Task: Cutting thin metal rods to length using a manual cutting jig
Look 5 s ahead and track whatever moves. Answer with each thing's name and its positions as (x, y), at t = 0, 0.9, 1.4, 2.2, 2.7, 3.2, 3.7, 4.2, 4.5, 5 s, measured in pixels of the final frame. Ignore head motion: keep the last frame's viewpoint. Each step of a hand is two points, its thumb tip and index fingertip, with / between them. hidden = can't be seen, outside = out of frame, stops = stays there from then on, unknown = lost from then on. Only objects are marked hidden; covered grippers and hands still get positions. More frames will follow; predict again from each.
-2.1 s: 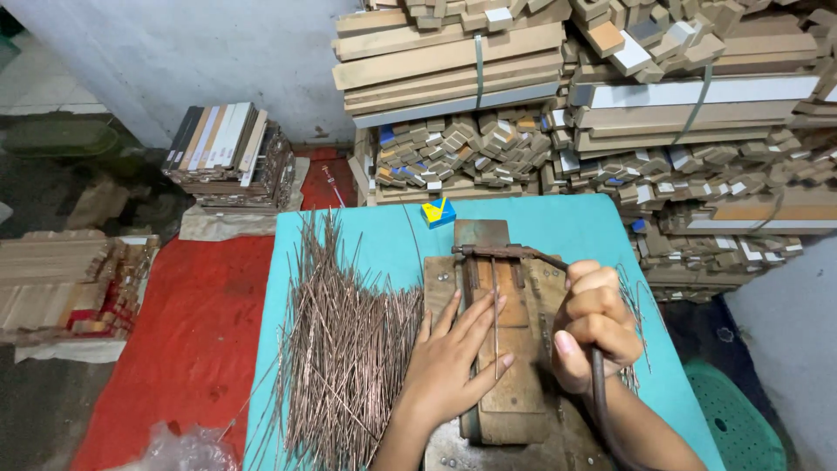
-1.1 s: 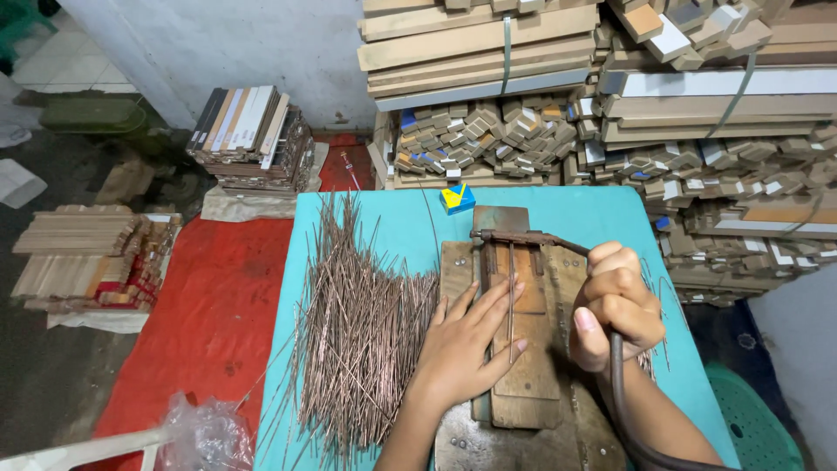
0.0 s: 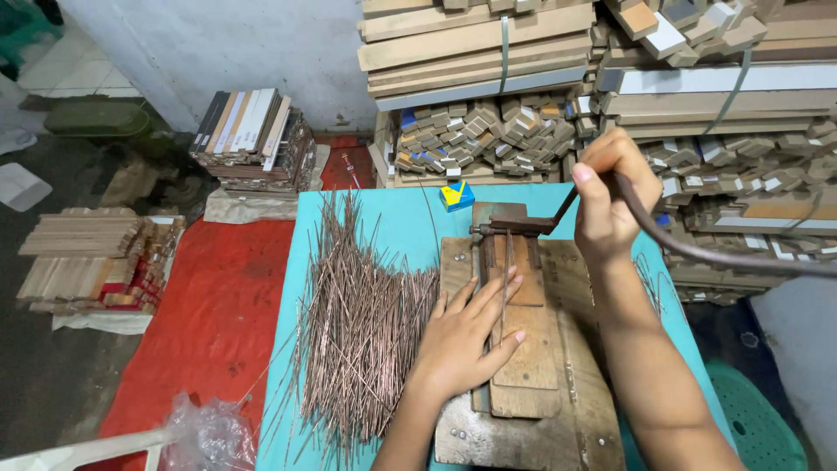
bent metal lever handle: (615, 173) (561, 84) (530, 142) (515, 182) stops
small bunch of thin copper rods: (506, 288) (508, 287) (506, 285) (505, 287) (506, 289) (573, 202) (631, 326) hidden hidden hidden
left hand: (523, 334)/(520, 274) (524, 332)/(519, 275) (521, 334)/(518, 275) (517, 334)/(515, 280) (516, 333)/(514, 279) (516, 332)/(518, 278) (512, 329)/(515, 277) (511, 326)/(514, 277) (506, 327)/(508, 277) (401, 331)/(376, 291)
right hand: (581, 165)/(587, 185) (546, 103)/(578, 68) (520, 149)/(529, 136) (489, 240)/(527, 255) (502, 233)/(528, 247) (587, 154)/(593, 181) (631, 293)/(640, 320) (639, 303)/(647, 317) (638, 294)/(640, 302) (569, 290)/(567, 294)

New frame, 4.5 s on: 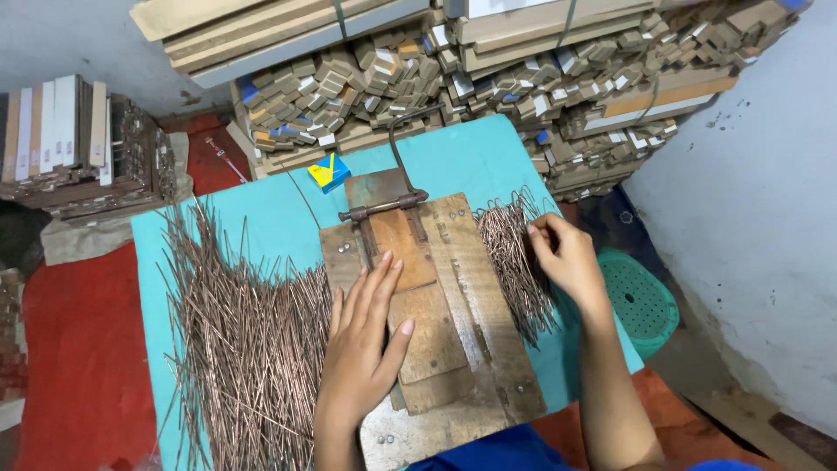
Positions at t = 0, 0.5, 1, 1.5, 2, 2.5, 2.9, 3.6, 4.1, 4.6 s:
small bunch of thin copper rods: hidden hidden hidden hidden (229, 345) (256, 310) (312, 300) (296, 320) (230, 305) (335, 238)
left hand: (409, 320)/(398, 263) (309, 346)/(266, 312) (282, 348)/(288, 335) (284, 344)/(286, 341) (224, 355)/(229, 339) (261, 321)/(256, 296) (336, 319)/(324, 312) (299, 320)/(291, 327) (245, 311)/(237, 316) (319, 252)/(312, 241)
right hand: (532, 230)/(535, 237) (466, 251)/(466, 254) (462, 266)/(462, 268) (460, 286)/(457, 286) (426, 310)/(422, 311) (381, 339)/(380, 329) (383, 342)/(379, 332) (395, 332)/(390, 328) (380, 333)/(368, 320) (362, 298)/(370, 294)

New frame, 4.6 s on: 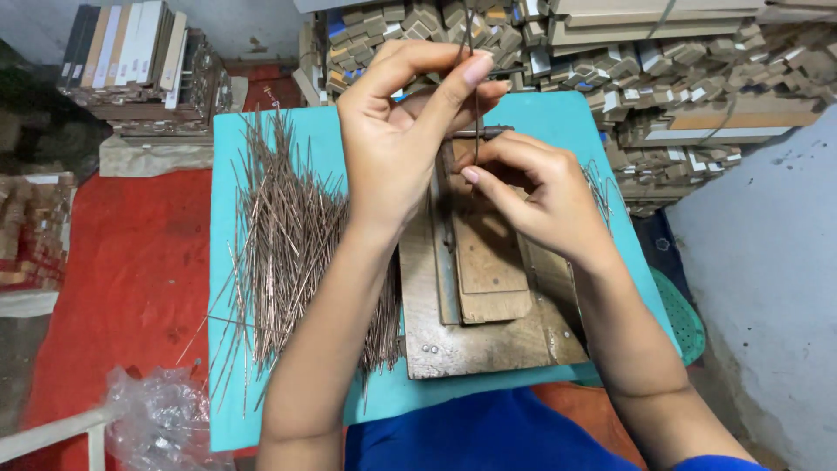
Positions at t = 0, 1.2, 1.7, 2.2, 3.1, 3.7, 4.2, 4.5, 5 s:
small bunch of thin copper rods: (473, 85) (501, 74) (502, 90) (498, 101) (468, 27) (462, 56) (461, 95) (456, 109) (459, 132)
left hand: (478, 71)/(470, 63) (534, 41)/(537, 9) (541, 58)/(547, 24) (512, 96)/(522, 71) (483, 9)/(481, 7) (474, 43)/(468, 46) (475, 73)/(469, 75) (468, 84)/(463, 89) (472, 115)/(466, 114)
right hand: (467, 172)/(471, 174) (465, 164)/(466, 146) (463, 169)/(467, 161) (465, 167)/(468, 159) (463, 80)/(461, 72) (459, 103)/(456, 101) (463, 127)/(462, 124) (483, 91)/(475, 105) (466, 103)/(474, 118)

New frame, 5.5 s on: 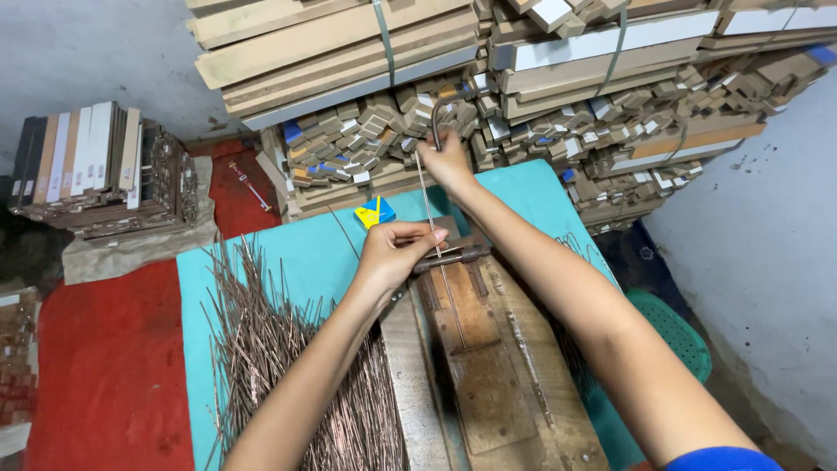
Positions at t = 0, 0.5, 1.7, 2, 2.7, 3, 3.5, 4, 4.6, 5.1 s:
bent metal lever handle: (437, 141) (462, 91) (593, 357) (561, 194) (431, 161) (434, 185) stops
small bunch of thin copper rods: (438, 249) (444, 259) (457, 330) (465, 324) (461, 324) (464, 324) (470, 311) (447, 251) (551, 255) (570, 303)
left hand: (448, 234)/(443, 228) (447, 240)/(453, 228) (460, 347)/(474, 328) (458, 334)/(479, 322) (464, 338)/(474, 320) (463, 337)/(478, 319) (461, 332)/(480, 311) (454, 326)/(461, 299) (408, 337)/(404, 299) (358, 381)/(332, 325)
right hand: (418, 147)/(428, 142) (429, 85)/(452, 47) (549, 392)/(538, 362) (528, 208)/(517, 198) (415, 169)/(422, 153) (442, 205)/(452, 211) (433, 260)/(456, 269) (431, 214)/(445, 223) (541, 194)/(539, 205) (554, 276)/(566, 290)

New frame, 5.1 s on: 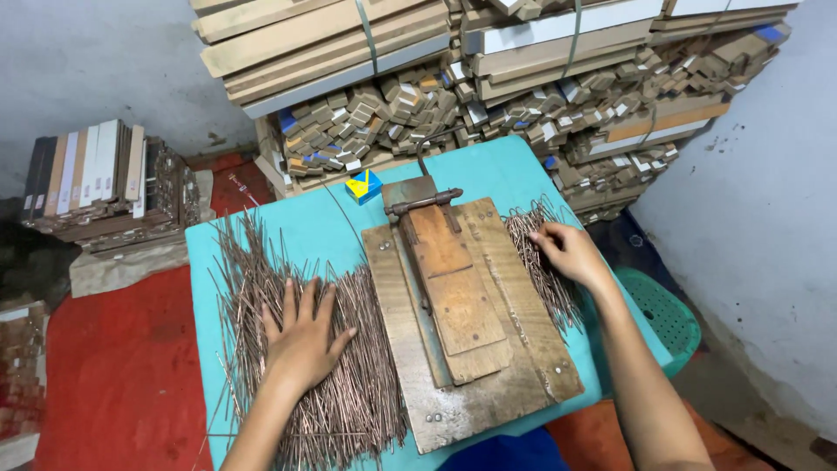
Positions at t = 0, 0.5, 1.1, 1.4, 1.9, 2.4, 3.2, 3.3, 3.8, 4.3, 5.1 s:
small bunch of thin copper rods: hidden hidden hidden hidden hidden hidden (334, 300) (335, 299) (324, 270) (344, 239) (398, 203)
left hand: (357, 329)/(331, 284) (343, 325)/(328, 293) (342, 313)/(334, 292) (341, 308)/(333, 295) (348, 305)/(329, 291) (351, 296)/(336, 288) (337, 295)/(333, 285) (336, 294)/(333, 283) (309, 251)/(295, 212) (323, 182)/(283, 155) (390, 150)/(344, 124)
right hand: (531, 235)/(543, 248) (536, 242)/(535, 234) (508, 238)/(569, 191) (501, 262)/(582, 233) (488, 290)/(556, 282) (481, 273)/(576, 230) (447, 279)/(472, 217) (446, 278)/(466, 217) (432, 279)/(430, 221) (363, 271)/(336, 219) (401, 227)/(376, 234)

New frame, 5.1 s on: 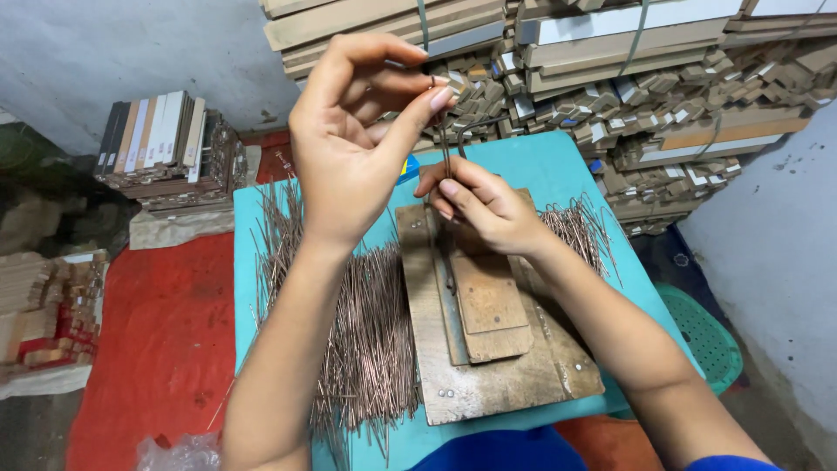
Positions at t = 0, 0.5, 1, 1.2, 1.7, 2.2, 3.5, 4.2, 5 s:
small bunch of thin copper rods: (446, 154) (483, 151) (485, 153) (485, 159) (474, 151) (455, 119) (443, 116) (453, 149) (450, 160)
left hand: (447, 93)/(409, 60) (503, 123)/(498, 98) (502, 128)/(500, 108) (496, 152)/(495, 130) (474, 179)/(473, 157) (464, 136)/(458, 116) (451, 125)/(445, 114) (457, 150)/(448, 144) (459, 186)/(456, 177)
right hand: (444, 185)/(419, 192) (474, 184)/(456, 191) (525, 174)/(587, 111) (477, 212)/(471, 195) (468, 212)/(467, 208) (461, 184)/(457, 176) (444, 164)/(444, 161) (449, 181)/(450, 179) (439, 137)/(442, 145)

